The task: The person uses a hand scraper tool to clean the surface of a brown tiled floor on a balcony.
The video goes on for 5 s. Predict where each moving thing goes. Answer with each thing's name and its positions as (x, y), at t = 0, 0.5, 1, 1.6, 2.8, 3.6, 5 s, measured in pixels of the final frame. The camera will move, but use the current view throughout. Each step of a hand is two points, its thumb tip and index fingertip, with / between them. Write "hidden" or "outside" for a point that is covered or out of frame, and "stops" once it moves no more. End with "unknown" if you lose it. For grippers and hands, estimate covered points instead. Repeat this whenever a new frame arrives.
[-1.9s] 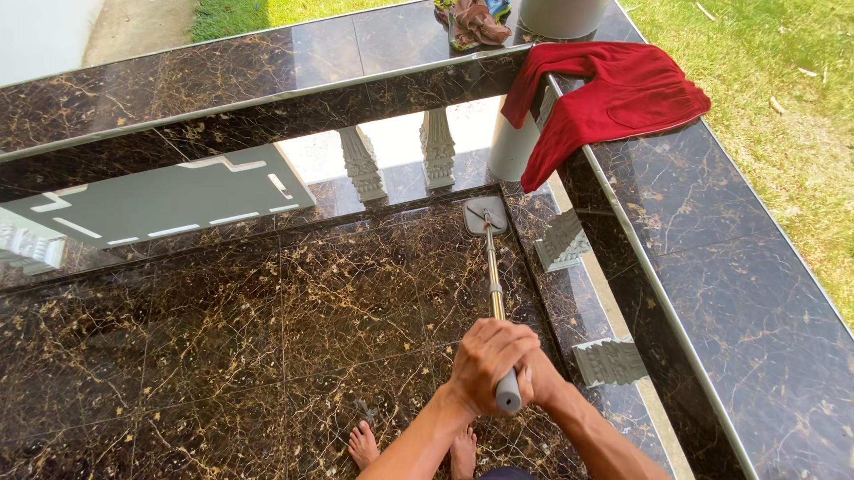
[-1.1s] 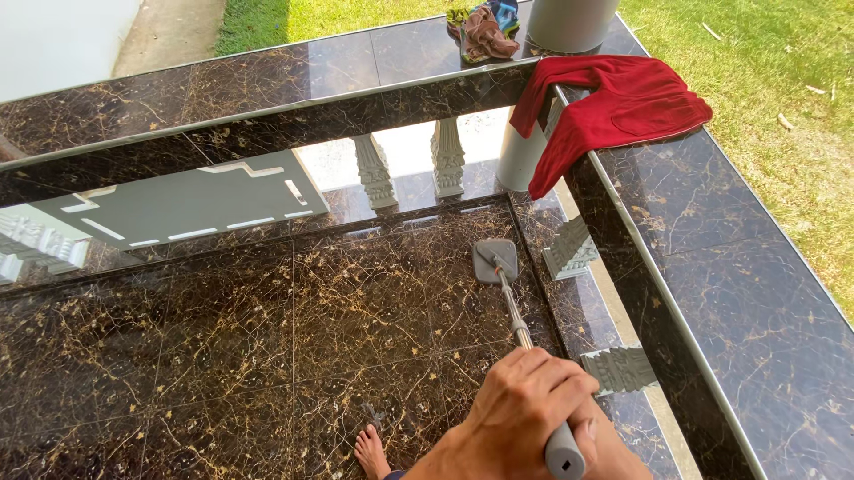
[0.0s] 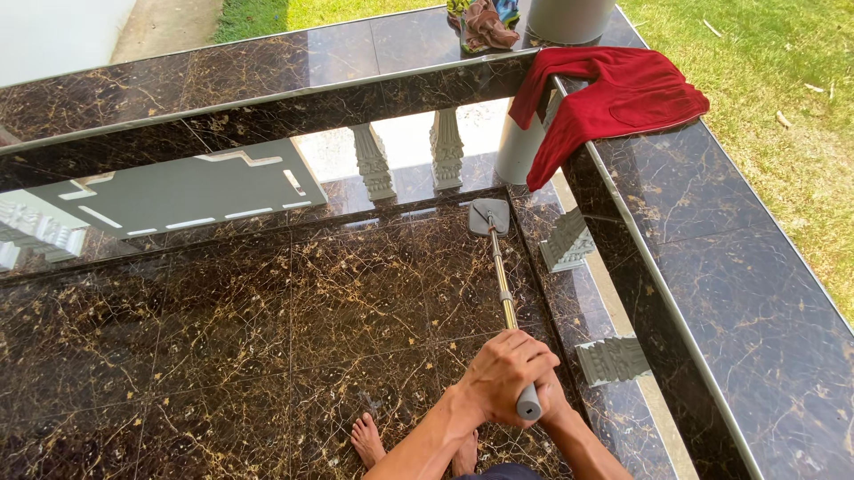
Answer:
flat mop with gray square head and metal handle: (506, 295) (515, 345) (497, 334) (491, 360) (530, 313) (592, 362) (589, 325)
left hand: (536, 388)/(547, 368) (590, 464)/(586, 436) (517, 446)/(528, 428) (549, 453)/(559, 419) (569, 385)/(569, 360) (714, 459)/(705, 433) (686, 416)/(683, 394)
right hand: (510, 375)/(504, 361) (549, 432)/(538, 412) (510, 426)/(509, 401) (499, 433)/(501, 394) (526, 379)/(520, 371) (629, 381)/(625, 374) (601, 407)/(594, 400)

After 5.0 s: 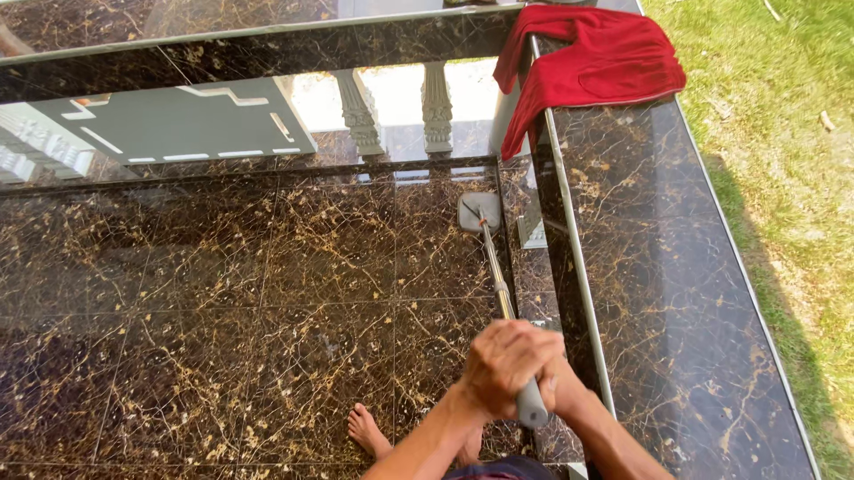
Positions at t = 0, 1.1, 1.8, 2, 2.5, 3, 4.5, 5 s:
flat mop with gray square head and metal handle: (500, 285) (496, 316) (478, 253) (471, 258) (478, 282) (480, 333) (460, 277) (464, 316)
left hand: (554, 372)/(558, 352) (584, 424)/(584, 396) (522, 322)/(528, 310) (509, 330)/(516, 319) (521, 368)/(529, 351) (559, 430)/(557, 415) (498, 352)/(502, 337) (530, 414)/(529, 386)
right hand: (508, 366)/(504, 360) (554, 396)/(530, 367) (498, 333)/(494, 321) (492, 335)/(483, 325) (490, 369)/(486, 340) (519, 352)/(514, 336) (477, 357)/(468, 345) (503, 408)/(487, 376)

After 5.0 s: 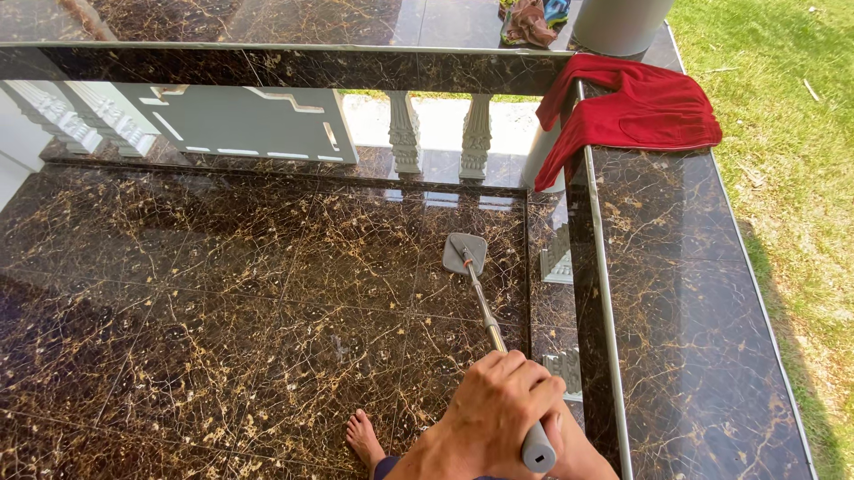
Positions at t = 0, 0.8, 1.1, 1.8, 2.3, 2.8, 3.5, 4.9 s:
flat mop with gray square head and metal handle: (490, 323) (479, 278) (473, 280) (474, 326) (470, 283) (439, 271) (393, 316) (417, 234)
left hand: (545, 422)/(547, 396) (512, 356)/(516, 340) (499, 351)/(505, 338) (545, 425)/(536, 405) (516, 364)/(518, 343) (451, 343)/(459, 327) (405, 416)/(414, 376) (440, 279)/(448, 267)
right hand: (514, 420)/(502, 386) (493, 363)/(481, 351) (480, 361)/(474, 356) (526, 415)/(510, 385) (501, 373)/(487, 351) (453, 356)/(443, 348) (420, 410)/(421, 381) (428, 300)/(427, 296)

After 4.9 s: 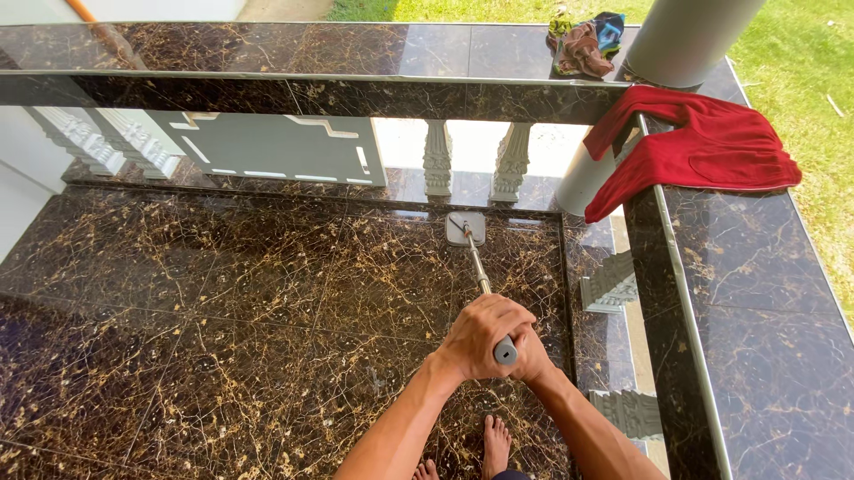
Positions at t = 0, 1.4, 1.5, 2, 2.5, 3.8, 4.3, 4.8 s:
flat mop with gray square head and metal handle: (483, 280) (437, 361) (440, 353) (447, 308) (454, 334) (446, 331) (434, 368) (436, 320)
left hand: (520, 336)/(527, 322) (475, 460)/(482, 436) (475, 453)/(481, 427) (466, 381)/(472, 363) (478, 430)/(488, 411) (470, 426)/(476, 408) outside/(483, 456) (456, 403)/(463, 386)
right hand: (490, 347)/(488, 342) (440, 426)/(435, 407) (442, 413)/(435, 403) (446, 383)/(445, 376) (457, 427)/(455, 400) (451, 423)/(450, 409) (455, 473)/(447, 439) (445, 404)/(441, 398)

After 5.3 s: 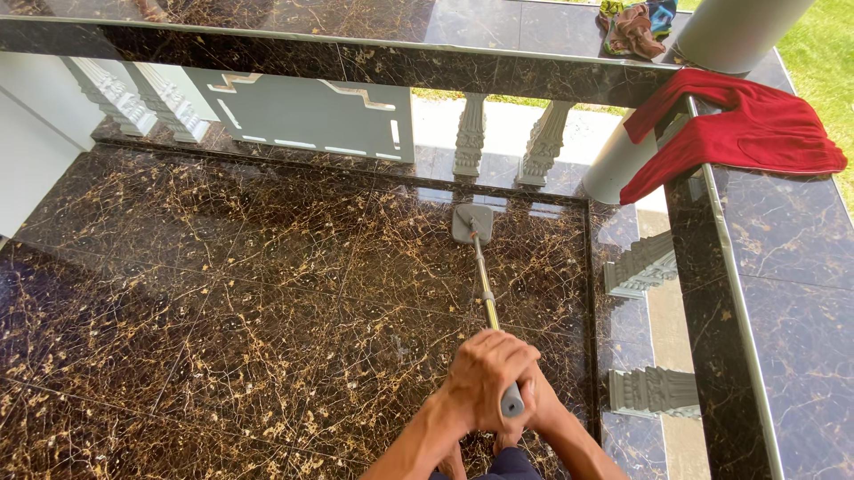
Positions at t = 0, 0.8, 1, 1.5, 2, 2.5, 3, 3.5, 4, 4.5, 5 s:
flat mop with gray square head and metal handle: (487, 296) (497, 310) (490, 293) (487, 248) (485, 222) (466, 245) (431, 301) (432, 304) (450, 266) (453, 268) (436, 299)
left hand: (524, 384)/(529, 360) (555, 406)/(559, 378) (545, 381)/(549, 360) (525, 306)/(527, 293) (532, 257)/(535, 243) (488, 297)/(497, 278) (456, 379)/(469, 342) (450, 377)/(456, 353) (472, 335)/(478, 315) (472, 348)/(479, 331) (467, 382)/(471, 356)
right hand: (493, 393)/(492, 364) (519, 414)/(518, 377) (511, 401)/(513, 381) (496, 332)/(498, 326) (496, 288)/(499, 282) (469, 311)/(472, 302) (444, 388)/(447, 371) (446, 393)/(447, 377) (457, 348)/(458, 333) (456, 358)/(454, 341) (474, 389)/(462, 369)

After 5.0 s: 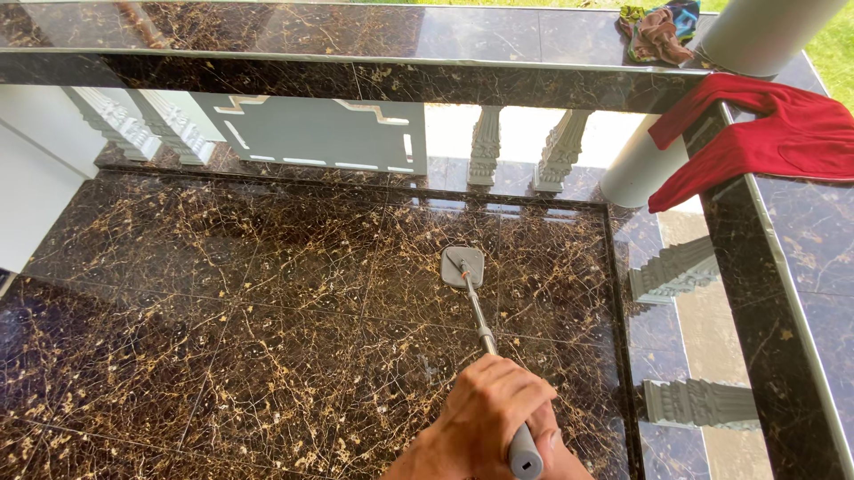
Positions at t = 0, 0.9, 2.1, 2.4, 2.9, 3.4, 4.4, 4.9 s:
flat mop with gray square head and metal handle: (484, 332) (476, 278) (459, 341) (466, 300) (460, 265) (459, 307) (436, 274) (442, 259)
left hand: (545, 436)/(545, 406) (508, 351)/(514, 331) (510, 451)/(514, 421) (507, 381)/(511, 358) (493, 329)/(496, 311) (502, 400)/(506, 368) (467, 341)/(468, 324) (476, 316)/(476, 295)
right hand: (526, 420)/(509, 398) (486, 354)/(484, 348) (475, 437)/(472, 412) (498, 378)/(487, 361) (474, 337)/(465, 322) (476, 393)/(468, 372) (461, 362)/(463, 358) (464, 339)/(463, 336)

